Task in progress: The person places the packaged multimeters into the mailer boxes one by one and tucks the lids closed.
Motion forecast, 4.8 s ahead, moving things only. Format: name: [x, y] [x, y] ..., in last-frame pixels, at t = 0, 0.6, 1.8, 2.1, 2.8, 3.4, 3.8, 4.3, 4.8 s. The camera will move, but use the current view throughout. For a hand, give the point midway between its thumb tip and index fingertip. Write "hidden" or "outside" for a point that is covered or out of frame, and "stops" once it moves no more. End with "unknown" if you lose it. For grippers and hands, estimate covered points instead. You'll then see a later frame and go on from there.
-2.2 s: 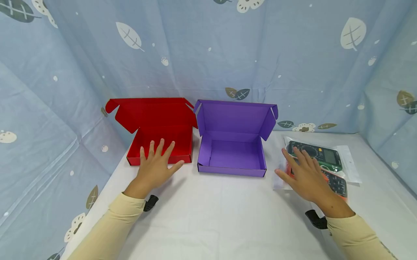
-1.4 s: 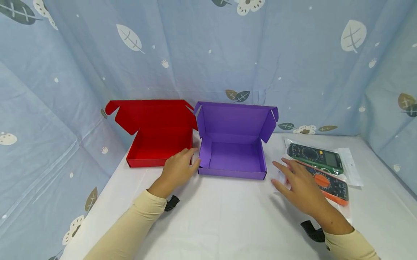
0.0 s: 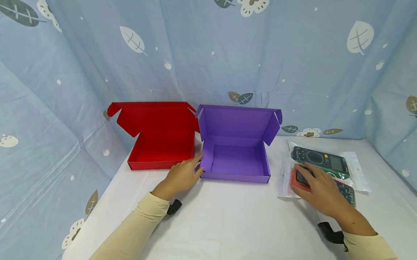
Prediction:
purple mailer box: [236, 152] [235, 153] [239, 159] stops
orange multimeter in plastic bag: [321, 186] [321, 185] [320, 184] [320, 185] [320, 185] [319, 184] [319, 183] [317, 183] [312, 183]
right hand: [294, 179] [305, 182] [312, 184] [312, 185] [311, 187] [310, 185] [308, 182] [307, 182] [301, 183]

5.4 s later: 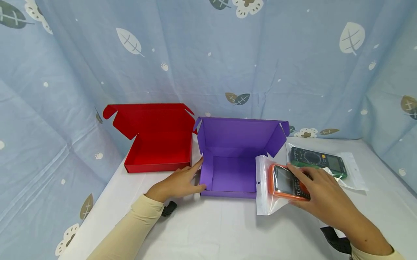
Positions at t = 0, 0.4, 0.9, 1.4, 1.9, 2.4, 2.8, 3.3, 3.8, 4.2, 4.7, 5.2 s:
purple mailer box: [238, 164] [239, 165] [237, 163] [238, 155] [241, 153] [241, 148] [242, 146] [242, 145] [241, 146] [241, 146] [241, 149] [241, 150]
orange multimeter in plastic bag: [300, 186] [294, 188] [285, 187] [275, 184] [260, 179] [251, 172] [246, 165] [244, 164] [241, 164] [241, 164] [242, 167] [242, 169]
right hand: [289, 185] [283, 188] [272, 188] [261, 185] [247, 181] [238, 173] [234, 167] [233, 165] [231, 165] [230, 166] [231, 168] [232, 170]

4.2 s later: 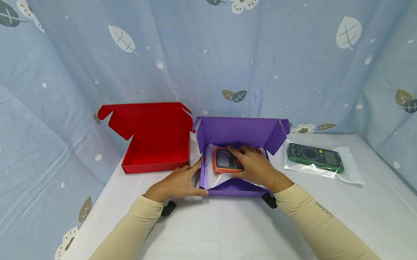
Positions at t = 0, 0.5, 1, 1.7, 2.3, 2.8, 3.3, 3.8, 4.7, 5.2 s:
purple mailer box: [239, 144] [239, 146] [239, 147] [239, 152] [239, 153] [239, 156] stops
orange multimeter in plastic bag: [239, 162] [240, 164] [241, 166] [239, 169] stops
right hand: [229, 164] [229, 166] [230, 168] [229, 172] [229, 173] [246, 167] [273, 154] [290, 149] [284, 147] [282, 147]

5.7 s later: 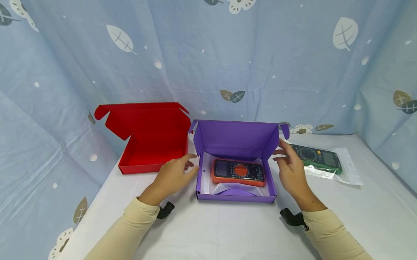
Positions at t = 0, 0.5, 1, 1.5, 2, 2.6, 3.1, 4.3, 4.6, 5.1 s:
purple mailer box: [237, 159] [237, 159] [236, 159] [237, 160] [237, 161] [236, 163] [236, 164] [237, 166] [237, 169] [237, 173]
left hand: [196, 163] [193, 151] [196, 154] [197, 155] [197, 155] [194, 154] [193, 154] [193, 156] stops
right hand: [279, 147] [278, 147] [278, 147] [278, 147] [280, 149] [281, 149] [282, 150] [279, 151] [279, 154] [276, 158]

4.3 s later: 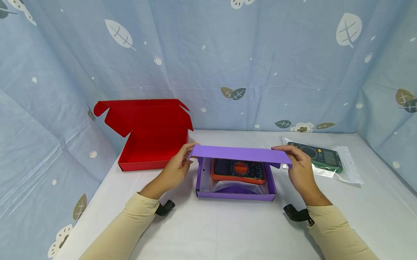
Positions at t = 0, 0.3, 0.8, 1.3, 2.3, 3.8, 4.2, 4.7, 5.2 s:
purple mailer box: [237, 165] [237, 168] [237, 171] [236, 173] [235, 176] stops
left hand: [193, 154] [193, 155] [195, 156] [198, 161] [200, 167] [202, 173] [202, 173] [202, 174] [210, 179]
right hand: [280, 150] [279, 152] [277, 157] [271, 160] [267, 164] [264, 169] stops

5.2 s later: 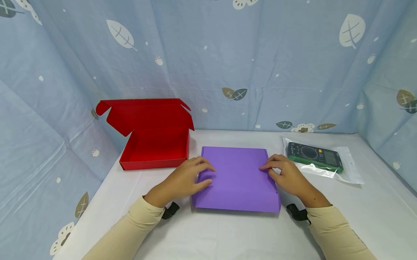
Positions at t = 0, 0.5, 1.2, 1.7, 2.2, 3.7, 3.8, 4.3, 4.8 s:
left hand: [211, 179] [221, 195] [218, 201] [217, 199] [217, 198] [206, 193] [205, 194] stops
right hand: [265, 171] [265, 171] [264, 171] [264, 172] [264, 181] [261, 196] stops

